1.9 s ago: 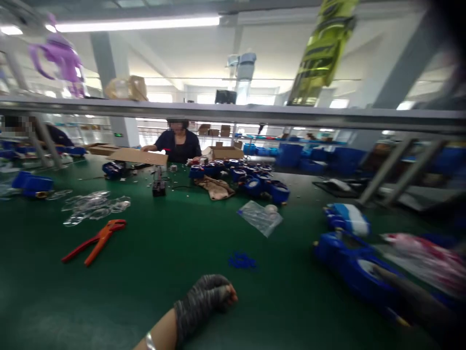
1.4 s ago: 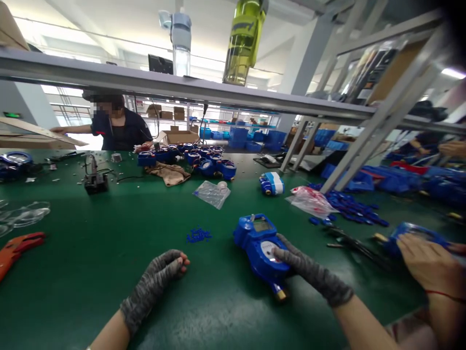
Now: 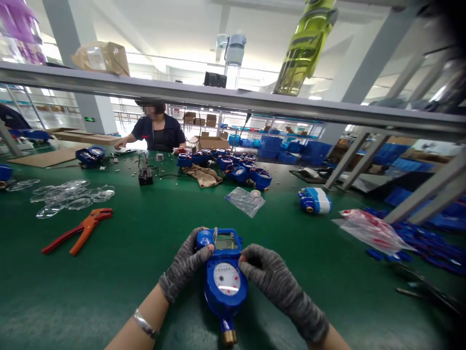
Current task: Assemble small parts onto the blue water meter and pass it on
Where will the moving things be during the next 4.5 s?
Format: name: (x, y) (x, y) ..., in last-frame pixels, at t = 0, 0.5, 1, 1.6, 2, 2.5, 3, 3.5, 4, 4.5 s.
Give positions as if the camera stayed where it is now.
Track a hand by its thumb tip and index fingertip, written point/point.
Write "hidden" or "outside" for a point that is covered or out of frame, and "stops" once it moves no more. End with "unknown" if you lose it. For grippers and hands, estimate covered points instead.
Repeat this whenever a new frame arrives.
blue water meter: (223, 273) (223, 273) (224, 273) (224, 272) (218, 282) (214, 284) (211, 273) (206, 277) stops
left hand: (213, 245)/(210, 231) (214, 246)/(209, 231) (214, 246)/(208, 232) (214, 247)/(208, 232) (210, 243)/(209, 232) (210, 241)/(208, 232) (210, 242)/(205, 231) (202, 239)/(202, 229) (201, 238)/(202, 228) (205, 241)/(205, 229)
right hand: (241, 262)/(242, 266) (244, 269)/(238, 271) (250, 255)/(244, 255) (247, 237)/(245, 237) (224, 262)/(218, 258) (208, 263)/(202, 255) (202, 282)/(203, 277) (249, 243)/(246, 241) (249, 250)/(248, 252) (241, 247)/(239, 249)

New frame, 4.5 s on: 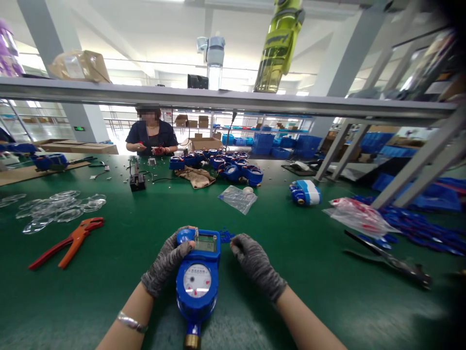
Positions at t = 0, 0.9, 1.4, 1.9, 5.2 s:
blue water meter: (198, 275) (203, 272) (200, 272) (199, 272) (182, 244)
left hand: (193, 240)/(194, 229) (196, 241)/(196, 228) (194, 241)/(194, 228) (195, 263)/(191, 231) (184, 249)/(183, 233)
right hand: (233, 244)/(231, 246) (224, 254)/(217, 251) (216, 243)/(215, 238) (239, 243)/(237, 241) unknown

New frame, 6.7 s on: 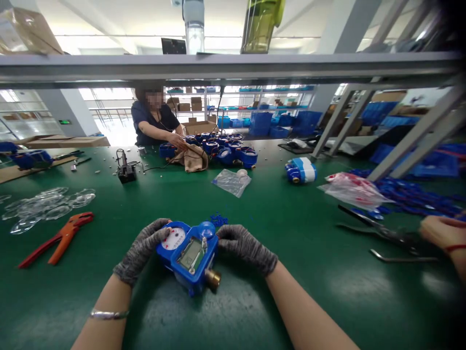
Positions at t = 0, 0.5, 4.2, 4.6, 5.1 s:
blue water meter: (188, 253) (185, 259) (60, 229) stops
blue water meter: hidden hidden (279, 208) (256, 201) (264, 242)
left hand: (173, 228)/(171, 222) (172, 228)/(171, 222) (215, 249)/(216, 246) (205, 251)/(203, 240) (204, 242)/(204, 229)
right hand: (217, 243)/(215, 243) (218, 249)/(216, 248) (219, 237)/(213, 232) (267, 203)/(274, 195) (280, 240)/(275, 215)

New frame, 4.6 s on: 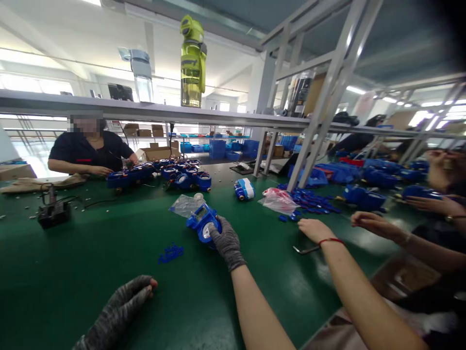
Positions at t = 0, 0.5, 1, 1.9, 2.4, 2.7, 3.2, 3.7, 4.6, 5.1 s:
blue water meter: (205, 224) (207, 264) (146, 336) (145, 314) (149, 305) (147, 307) (145, 310) (149, 307) stops
left hand: (147, 294)/(150, 280) (146, 282)/(151, 267) (134, 297)/(142, 268) (133, 281)/(133, 261) (132, 280)/(131, 263) (133, 280)/(133, 264) (132, 281)/(133, 265) (135, 279)/(132, 262) (135, 281)/(132, 264) (133, 283)/(130, 263)
right hand: (213, 224)/(219, 215) (217, 259)/(218, 235) (182, 241)/(180, 238) (202, 254)/(202, 255) (198, 256)/(198, 255) (170, 282)/(170, 283) (166, 296)/(171, 290) (169, 283)/(171, 278) (181, 269)/(181, 269) (183, 250)/(183, 249)

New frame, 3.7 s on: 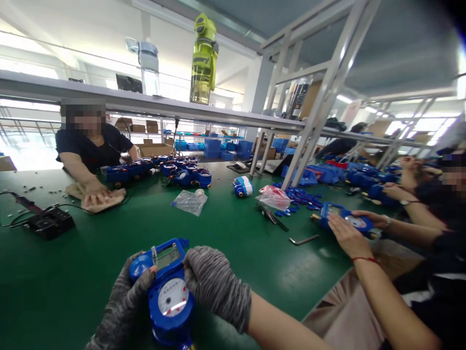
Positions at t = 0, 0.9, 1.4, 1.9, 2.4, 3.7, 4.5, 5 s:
blue water meter: (170, 289) (172, 290) (171, 287) (171, 287) (171, 288) (161, 299) (159, 279) (152, 297)
left hand: (156, 263)/(147, 250) (156, 265)/(147, 252) (155, 267)/(146, 251) (153, 267)/(146, 253) (153, 266)/(147, 252) (150, 265)/(147, 254) (152, 265)/(144, 255) (143, 262)/(145, 249)
right hand: (186, 267)/(186, 264) (195, 256)/(193, 256) (190, 241)/(190, 241) (199, 239)/(200, 240) (205, 241)/(202, 239) (150, 287)/(151, 288) (139, 325)/(145, 307) (192, 243)/(190, 242)

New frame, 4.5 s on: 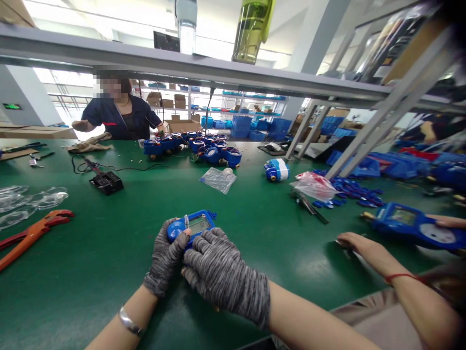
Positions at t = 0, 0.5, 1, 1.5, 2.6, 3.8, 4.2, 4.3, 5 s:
blue water meter: (195, 243) (189, 256) (189, 253) (187, 254) (190, 254) (194, 256) (195, 254) (195, 253) (188, 253)
left hand: (190, 230)/(181, 221) (182, 227)/(181, 216) (180, 231)/(182, 221) (180, 228)/(186, 217) (188, 225)/(191, 219) (192, 226)/(190, 215) unknown
right hand: (182, 274)/(185, 262) (220, 219)/(218, 217) (217, 221)/(218, 222) (218, 228)/(219, 226) (219, 231)/(218, 233) (217, 231)/(212, 225) (227, 218)/(224, 212) (225, 216)/(221, 212) (217, 214)/(215, 215)

